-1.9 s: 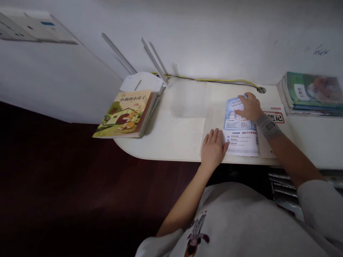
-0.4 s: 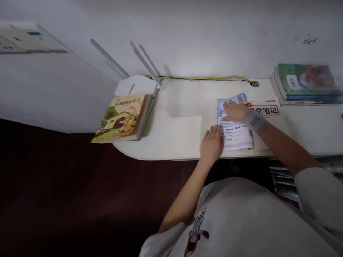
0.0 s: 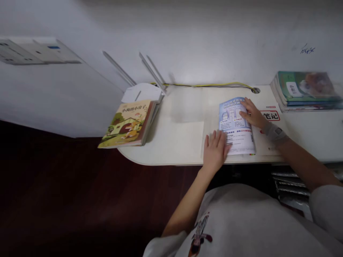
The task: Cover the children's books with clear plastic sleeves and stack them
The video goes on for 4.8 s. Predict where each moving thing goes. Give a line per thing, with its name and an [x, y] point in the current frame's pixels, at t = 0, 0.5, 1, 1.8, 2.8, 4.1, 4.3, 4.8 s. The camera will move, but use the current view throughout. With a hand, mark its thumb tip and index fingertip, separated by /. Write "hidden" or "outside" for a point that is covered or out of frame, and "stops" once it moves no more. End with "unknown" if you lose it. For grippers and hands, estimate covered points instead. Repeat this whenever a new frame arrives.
orange Chinese class notes book: [253, 128] [251, 130] [251, 130] [248, 131] [259, 138] [246, 132] stops
clear plastic book sleeve: [212, 124] [208, 133] [208, 133] [215, 132] [253, 135] [245, 130] stops
left hand: [230, 147]/[227, 135] [243, 153]/[247, 142] [242, 154]/[245, 144] [230, 153]/[226, 141] [246, 146]/[234, 112] [225, 115]/[224, 118] [225, 122]/[221, 118] [221, 111]/[217, 115]
right hand: [237, 113]/[237, 102] [237, 121]/[237, 105] [237, 122]/[233, 113] [230, 127]/[232, 113] [257, 151]/[251, 141] [276, 107]/[272, 108] [271, 109]/[270, 106] [262, 112]/[263, 108]

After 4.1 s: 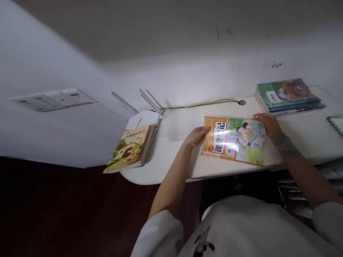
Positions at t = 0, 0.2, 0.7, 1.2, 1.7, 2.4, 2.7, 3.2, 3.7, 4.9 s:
left hand: [212, 128]/[213, 131] [213, 134]/[211, 131] [212, 124]/[209, 129] [211, 125]/[210, 125] [234, 133]/[228, 125] [219, 131]/[213, 125] [245, 144]/[239, 134] [228, 132]/[223, 124] [217, 129]/[217, 129] [215, 127]/[212, 127]
right hand: [257, 114]/[255, 116] [255, 116]/[254, 114] [250, 120]/[251, 116] [253, 120]/[252, 120] [254, 119]/[251, 119] [247, 130]/[248, 122] [242, 130]/[243, 124] [236, 130]/[237, 122] [246, 129]/[246, 121] [254, 122]/[251, 122]

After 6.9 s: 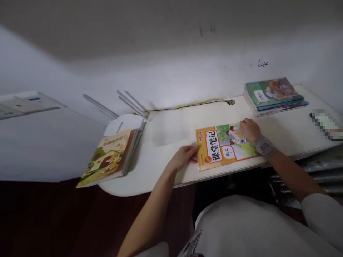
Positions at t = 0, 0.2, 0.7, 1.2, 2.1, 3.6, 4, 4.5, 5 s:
orange Chinese class notes book: [227, 145] [230, 152] [229, 163] [264, 98] [275, 88] [272, 89] stops
clear plastic book sleeve: [227, 145] [230, 153] [229, 163] [263, 98] [273, 89] hidden hidden hidden hidden
clear plastic book sleeve: hidden hidden hidden hidden hidden [171, 127] [217, 111] [224, 145] [225, 141]
left hand: [201, 146]/[200, 153] [202, 169]/[201, 182] [208, 182]/[208, 175] [239, 106]/[238, 104] [259, 95]/[257, 89] [159, 129]/[162, 134] [193, 143]/[200, 139] [193, 161]/[186, 154] [125, 155]/[109, 154]
right hand: [242, 126]/[242, 127] [241, 129]/[241, 130] [242, 136]/[239, 132] [308, 109]/[301, 108] [282, 131]/[278, 133] [242, 143]/[239, 142] [229, 138]/[230, 123] [242, 158]/[238, 147] [225, 169]/[220, 155]

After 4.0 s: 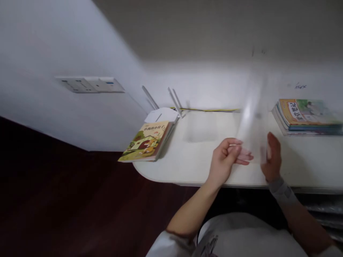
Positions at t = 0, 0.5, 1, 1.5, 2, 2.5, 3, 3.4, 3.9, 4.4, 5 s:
yellow picture book with a house on the cover: [146, 141] [146, 141] [147, 141] [162, 125] [234, 147] [232, 152] [232, 151] [232, 150] [243, 150] [240, 151] [239, 152]
clear plastic book sleeve: [252, 121] [246, 156] [247, 152] [247, 152] [247, 152] [247, 152] [247, 152] [247, 152] [247, 152] [253, 150] [252, 151]
left hand: [242, 146]/[241, 144] [218, 164]/[212, 155] [162, 143]/[150, 139] [156, 136]/[153, 129] [228, 146]/[226, 141] [220, 154]/[217, 148] [220, 154]/[218, 151] [223, 156]/[219, 147] [254, 160]/[267, 148] [266, 165]/[268, 159] [268, 166]/[272, 159]
right hand: [262, 149]/[269, 136] [266, 174]/[263, 162] [248, 180]/[245, 165] [239, 179]/[235, 166] [266, 164]/[262, 160] [265, 165]/[261, 160] [246, 175]/[242, 164] [247, 174]/[242, 164] [270, 161]/[272, 152] [274, 159]/[271, 153] [281, 159]/[277, 149]

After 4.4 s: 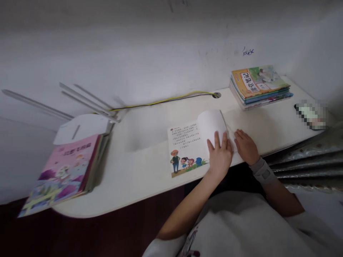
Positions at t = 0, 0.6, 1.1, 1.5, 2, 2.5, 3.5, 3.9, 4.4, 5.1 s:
yellow picture book with a house on the cover: [202, 142] [202, 143] [203, 147] [206, 146] [204, 144] [205, 143] [213, 145] [216, 143] stops
clear plastic book sleeve: [217, 136] [217, 137] [214, 141] [212, 143] [206, 144] [204, 144] [209, 147] [210, 145] stops
left hand: [228, 149]/[231, 141] [230, 149]/[234, 140] [232, 152]/[235, 142] [234, 152]/[239, 145] [203, 164]/[194, 146] [177, 159]/[164, 146] [180, 162]/[179, 156] [179, 163]/[180, 157] [183, 155]/[176, 143] [200, 169]/[186, 145]
right hand: [236, 140]/[233, 134] [242, 137]/[238, 128] [240, 137]/[238, 126] [239, 138]/[237, 128] [236, 145]/[231, 137] [208, 167]/[204, 150] [216, 167]/[214, 148] [219, 163]/[219, 146] [226, 151]/[227, 136] [242, 145]/[245, 131]

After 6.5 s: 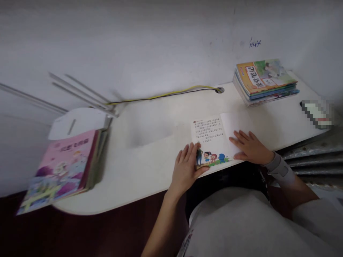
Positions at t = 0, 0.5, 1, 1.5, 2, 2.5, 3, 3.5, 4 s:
yellow picture book with a house on the cover: [223, 138] [224, 138] [224, 138] [243, 137] [244, 135] [227, 138] [227, 138] [225, 138] [232, 135]
clear plastic book sleeve: [215, 141] [215, 141] [215, 141] [215, 141] [215, 141] [189, 140] [185, 140] [182, 141] [192, 140]
left hand: [208, 167]/[198, 144] [184, 147]/[185, 145] [191, 133]/[203, 139] [238, 160]/[231, 137] [234, 161]/[229, 143] [213, 156]/[210, 141] [199, 158]/[198, 141] [199, 155]/[199, 141] [202, 151]/[201, 143]
right hand: [233, 157]/[230, 139] [219, 163]/[219, 147] [223, 161]/[218, 146] [257, 131]/[257, 119] [254, 133]/[253, 119] [206, 152]/[202, 133] [200, 153]/[198, 143] [204, 169]/[192, 149] [219, 155]/[209, 148]

